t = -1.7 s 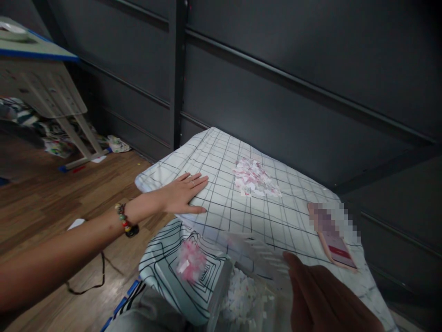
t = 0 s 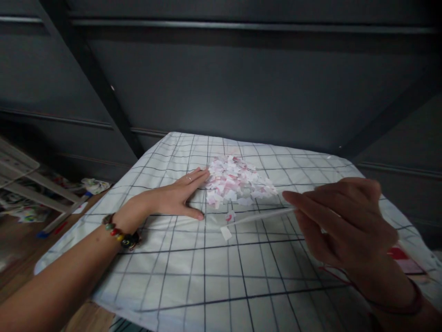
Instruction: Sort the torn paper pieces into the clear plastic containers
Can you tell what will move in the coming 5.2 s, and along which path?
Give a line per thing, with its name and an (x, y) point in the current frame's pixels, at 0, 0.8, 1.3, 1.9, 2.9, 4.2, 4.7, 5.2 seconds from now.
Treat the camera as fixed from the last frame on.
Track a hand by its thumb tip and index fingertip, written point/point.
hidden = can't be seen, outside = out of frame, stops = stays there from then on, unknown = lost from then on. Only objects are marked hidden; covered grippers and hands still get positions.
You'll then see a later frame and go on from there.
white slotted plastic divider: (261, 218) (272, 209) (273, 223) (280, 262) hidden (288, 193) (287, 200) (284, 219)
white paper scraps with a red mark: (228, 227) (235, 231) (248, 263) (264, 307) hidden hidden hidden hidden
white paper scrap: hidden hidden hidden hidden hidden (249, 215) (251, 222) (254, 244)
left hand: (203, 219)/(212, 175) (204, 217)/(212, 173) (205, 226)/(216, 175) (212, 260)/(239, 201) (225, 279)/(254, 244) (216, 225)/(232, 188) (215, 229)/(232, 192) (214, 244)/(233, 209)
right hand: (297, 208)/(283, 201) (309, 200)/(305, 199) (300, 212)/(294, 210) (310, 233)/(308, 239) unknown

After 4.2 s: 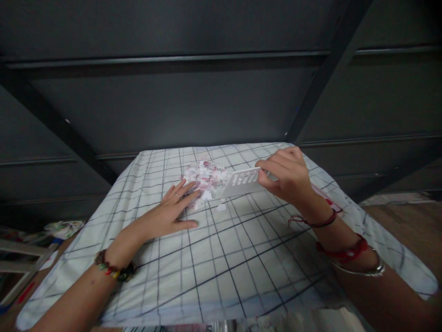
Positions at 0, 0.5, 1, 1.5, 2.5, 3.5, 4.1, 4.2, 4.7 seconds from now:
white slotted plastic divider: (242, 183) (242, 188) (240, 202) (243, 216) (318, 323) (227, 189) (230, 200) (232, 202) (232, 192)
white paper scrap: (222, 207) (224, 213) (228, 229) (232, 237) hidden hidden hidden hidden hidden
left hand: (197, 225)/(204, 190) (197, 227)/(204, 193) (198, 240)/(209, 207) (200, 252)/(214, 221) (211, 270)/(228, 252) (186, 197)/(191, 191) (191, 202)/(197, 197) stops
right hand: (259, 169)/(255, 172) (259, 172)/(256, 177) (256, 182)/(254, 187) (264, 199)/(264, 205) (351, 292)/(346, 304) (246, 174)/(242, 177) (248, 183)/(246, 189) (250, 184)/(249, 190) (251, 179)/(247, 183)

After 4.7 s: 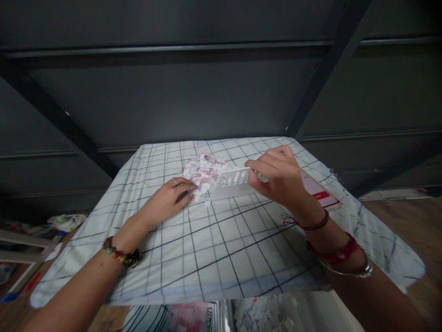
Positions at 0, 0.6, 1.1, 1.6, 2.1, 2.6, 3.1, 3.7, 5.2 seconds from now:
white slotted plastic divider: (232, 183) (236, 180) (240, 179) (245, 197) (261, 224) (297, 272) (240, 166) (234, 178) (232, 178)
white paper scrap: hidden hidden (225, 203) (242, 238) (253, 268) hidden hidden hidden hidden
left hand: (194, 195)/(199, 191) (195, 195)/(199, 190) (200, 213)/(208, 202) (201, 222)/(211, 208) (208, 253)/(222, 234) (209, 254)/(225, 237) (196, 198)/(199, 188) (196, 201)/(201, 190) (196, 200)/(202, 192)
right hand: (250, 170)/(247, 174) (252, 166)/(250, 171) (259, 164)/(257, 171) (260, 177)/(260, 183) (274, 198)/(277, 207) (327, 239)/(322, 248) (253, 153)/(251, 157) (254, 164)/(251, 170) (249, 166)/(249, 170)

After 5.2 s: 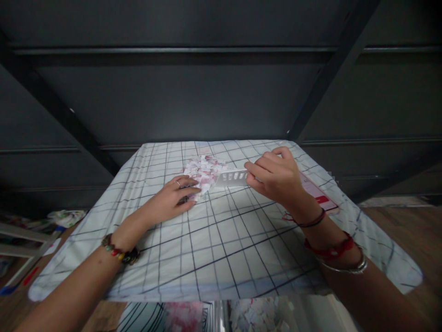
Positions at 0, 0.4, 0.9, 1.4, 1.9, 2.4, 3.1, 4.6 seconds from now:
white slotted plastic divider: (233, 179) (232, 181) (232, 183) (227, 186) (224, 189) (223, 198) (247, 193) outside
left hand: (196, 200)/(202, 192) (196, 200)/(203, 193) (196, 201)/(202, 194) (196, 201)/(202, 194) (198, 208)/(203, 195) (187, 219)/(188, 180) (187, 221)/(185, 177) (155, 255)/(155, 218)
right hand: (250, 168)/(249, 172) (252, 166)/(250, 171) (250, 170)/(248, 175) (248, 174)/(246, 178) (245, 177)/(243, 182) (242, 181)/(241, 187) (271, 182)/(270, 188) outside

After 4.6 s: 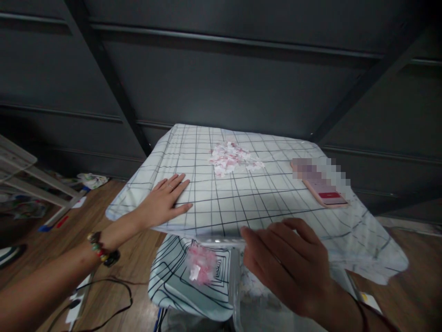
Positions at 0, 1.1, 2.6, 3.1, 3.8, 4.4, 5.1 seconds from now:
white slotted plastic divider: (224, 241) (235, 164) (248, 163) (249, 168) (244, 161) stops
left hand: (192, 206)/(188, 182) (210, 160)/(201, 145) unknown
right hand: (248, 242)/(240, 237) (251, 152)/(247, 155) (266, 154)/(265, 158) (268, 156)/(266, 161) (262, 155)/(258, 155) (262, 159)/(255, 159) (264, 156)/(259, 158)

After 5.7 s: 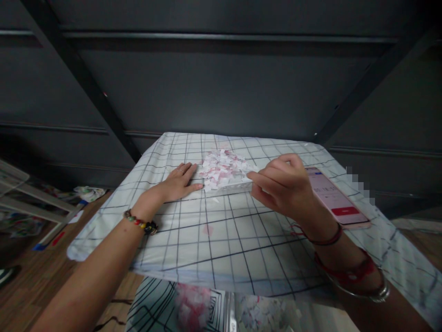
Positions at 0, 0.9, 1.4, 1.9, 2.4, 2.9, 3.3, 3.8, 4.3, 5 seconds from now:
white slotted plastic divider: (231, 189) (235, 195) (242, 206) (224, 237) (203, 309) outside (268, 182) (249, 156) (226, 178) (225, 182)
pink paper scrap: (209, 230) (209, 230) (209, 230) (209, 230) (194, 268) hidden hidden hidden hidden hidden
left hand: (204, 185)/(196, 166) (201, 186)/(193, 167) (196, 193)/(187, 173) (174, 237)/(172, 203) (174, 239)/(172, 206) (173, 241)/(172, 207) (202, 199)/(190, 176) (216, 192)/(206, 158) (212, 200)/(205, 163) (207, 203)/(203, 163)
right hand: (256, 180)/(251, 183) (258, 182)/(252, 186) (269, 202)/(262, 199) (252, 234)/(246, 230) (246, 302)/(237, 296) outside (288, 171)/(282, 171) (271, 146)/(257, 143) (259, 170)/(240, 168) (256, 174)/(239, 176)

